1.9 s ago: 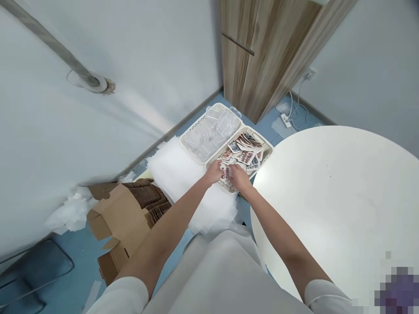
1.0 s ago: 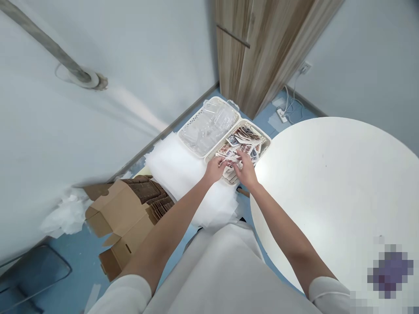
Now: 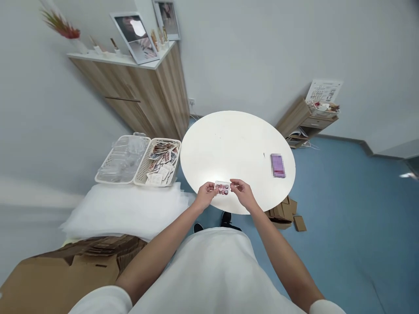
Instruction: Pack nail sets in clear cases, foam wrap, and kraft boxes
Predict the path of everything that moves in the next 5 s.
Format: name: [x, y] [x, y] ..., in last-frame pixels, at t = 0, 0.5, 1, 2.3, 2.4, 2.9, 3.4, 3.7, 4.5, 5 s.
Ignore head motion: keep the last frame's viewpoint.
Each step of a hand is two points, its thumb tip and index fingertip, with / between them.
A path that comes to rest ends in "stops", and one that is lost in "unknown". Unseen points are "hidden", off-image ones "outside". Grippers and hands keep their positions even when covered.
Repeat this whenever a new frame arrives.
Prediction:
white card of red press-on nails: [222, 188] [243, 184] [242, 177] [226, 180] [221, 180] [201, 180] [198, 179] [198, 178] [195, 169] [195, 169]
left hand: [220, 189]/[217, 188] [242, 181]/[237, 175] [238, 174]/[235, 175] [221, 185]/[222, 171] [216, 186]/[217, 172] [196, 185]/[197, 173] [195, 186]/[193, 176] [194, 186]/[193, 176] [192, 177]/[191, 169] [197, 192]/[197, 185]
right hand: [231, 186]/[229, 181] [245, 175]/[241, 175] [252, 176]/[251, 178] [229, 188]/[232, 173] [224, 188]/[227, 173] [202, 186]/[206, 174] [201, 186]/[207, 176] [198, 187]/[203, 177] [198, 179]/[202, 170] [213, 187]/[212, 181]

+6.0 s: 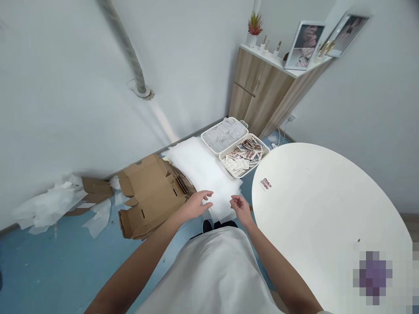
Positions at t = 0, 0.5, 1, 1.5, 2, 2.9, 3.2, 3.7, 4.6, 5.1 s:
clear hinged plastic case: hidden hidden [211, 138] [215, 142] [225, 180] [303, 239] [323, 250] [333, 249] [327, 256] [331, 258]
left hand: [212, 202]/[214, 193] [209, 151]/[205, 144] [207, 142]/[208, 132] [212, 145]/[212, 135] [222, 181]/[218, 179] [299, 233]/[293, 225] [324, 244]/[320, 232] [332, 250]/[320, 234] [325, 260]/[328, 238] [322, 268]/[330, 242]
right hand: [232, 200]/[232, 196] [219, 151]/[220, 149] [212, 140]/[214, 138] [217, 147]/[220, 142] [231, 189]/[231, 185] [318, 252]/[317, 244] [336, 260]/[332, 248] [346, 267]/[343, 267] [326, 275]/[337, 263] [328, 277]/[340, 265]

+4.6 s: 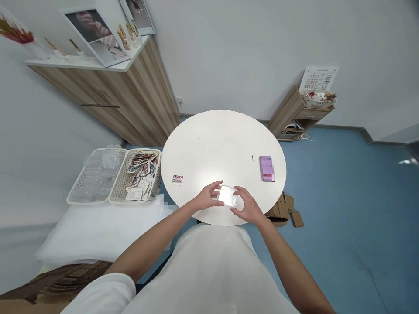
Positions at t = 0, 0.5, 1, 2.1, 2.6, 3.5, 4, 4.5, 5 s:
clear hinged plastic case: [227, 196] [229, 196] [235, 196] [233, 187] [228, 192] [227, 184] stops
left hand: [224, 203]/[224, 183] [227, 209]/[225, 185] [233, 208]/[231, 186] [229, 206]/[226, 198] [223, 205]/[220, 197] [223, 200]/[219, 193] [222, 201]/[218, 192] [193, 202]/[195, 198] [175, 186]/[174, 173]
right hand: [234, 209]/[233, 195] [234, 209]/[235, 195] [241, 209]/[242, 194] [243, 185]/[238, 184] [233, 203]/[234, 193] [235, 199]/[234, 193] [236, 198]/[235, 192] [234, 195]/[236, 191] [183, 188]/[186, 178]

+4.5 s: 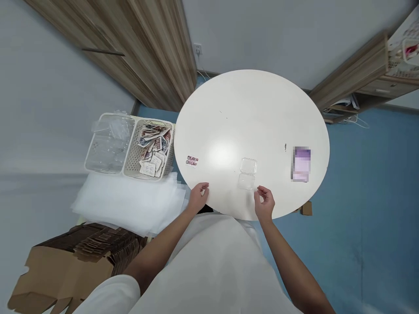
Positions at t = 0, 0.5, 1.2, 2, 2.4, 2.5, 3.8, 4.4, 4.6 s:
white card of red press-on nails: [192, 160] [191, 161] [192, 162] [209, 169] [236, 183] [241, 185] [243, 185] [229, 193] [229, 194]
clear hinged plastic case: [247, 174] [247, 174] [247, 174] [247, 174] [247, 174] [247, 174] [244, 178] [232, 184] [232, 187]
left hand: [207, 189]/[209, 185] [189, 168]/[188, 153] [187, 169]/[189, 154] [202, 178]/[204, 161] [228, 190]/[232, 174] [234, 191]/[238, 176] [237, 189]/[236, 179] [221, 191]/[221, 180] [219, 193]/[221, 183]
right hand: [256, 193]/[258, 187] [197, 172]/[201, 160] [196, 169]/[199, 157] [213, 179]/[217, 160] [239, 192]/[243, 175] [244, 194]/[247, 177] [249, 192]/[250, 179] [242, 191]/[240, 183] [244, 184]/[241, 179]

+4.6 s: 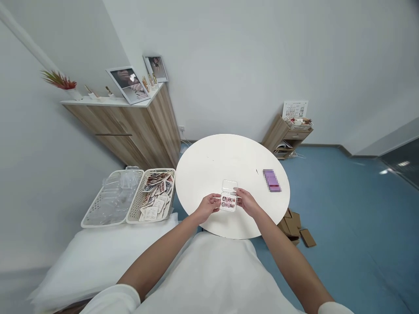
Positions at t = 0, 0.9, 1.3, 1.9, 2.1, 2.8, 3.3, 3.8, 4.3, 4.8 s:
white card of red press-on nails: [228, 202] [230, 204] [233, 204] [245, 201] [242, 202] [210, 200] [190, 193] stops
clear hinged plastic case: [229, 196] [230, 203] [233, 203] [245, 200] [243, 201] [210, 199] [190, 192] stops
left hand: [222, 203]/[221, 198] [220, 200]/[223, 202] [230, 209]/[229, 211] [243, 207]/[242, 213] [241, 208]/[241, 214] [213, 208]/[202, 199] [193, 203]/[183, 192] [189, 203]/[183, 193] [190, 209]/[177, 200] [170, 259]/[158, 255]
right hand: [237, 191]/[234, 190] [240, 200]/[238, 199] [245, 198]/[241, 198] [252, 203]/[253, 205] [250, 204]/[251, 205] [215, 203]/[216, 199] [195, 202]/[198, 191] [192, 202]/[196, 189] [196, 206]/[201, 190] [184, 246]/[179, 236]

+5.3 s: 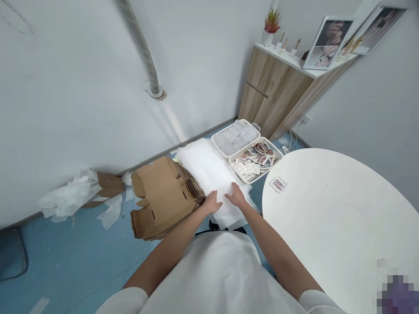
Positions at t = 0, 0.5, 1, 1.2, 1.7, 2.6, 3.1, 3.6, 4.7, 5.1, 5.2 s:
white card of red press-on nails: [279, 185] [279, 185] [279, 185] [279, 185] [279, 185] [279, 185] [279, 185] [279, 185] [279, 185] [279, 189] [283, 193]
clear hinged plastic case: [279, 185] [279, 185] [279, 185] [279, 185] [279, 185] [279, 185] [279, 185] [279, 185] [279, 185] [279, 188] [283, 193]
white foam wrap sheet: [213, 180] [213, 180] [210, 173] [209, 173] [212, 175] [302, 219] [307, 241] [312, 240] [306, 231] stops
left hand: [221, 202]/[217, 191] [224, 191]/[222, 183] [219, 183]/[221, 186] [215, 183]/[217, 188] [217, 189]/[216, 187] [288, 219]/[284, 207] [291, 232]/[291, 220] [298, 243]/[302, 229] [271, 191]/[270, 179] [269, 191]/[272, 185] [272, 195]/[276, 189]
right hand: [226, 195]/[231, 185] [227, 190]/[231, 179] [221, 195]/[217, 184] [223, 185]/[224, 175] [233, 181]/[225, 176] [330, 255]/[340, 243] [326, 274]/[326, 262] [319, 272]/[321, 258] [280, 213]/[286, 203] [276, 204]/[281, 194] [279, 209]/[283, 200]

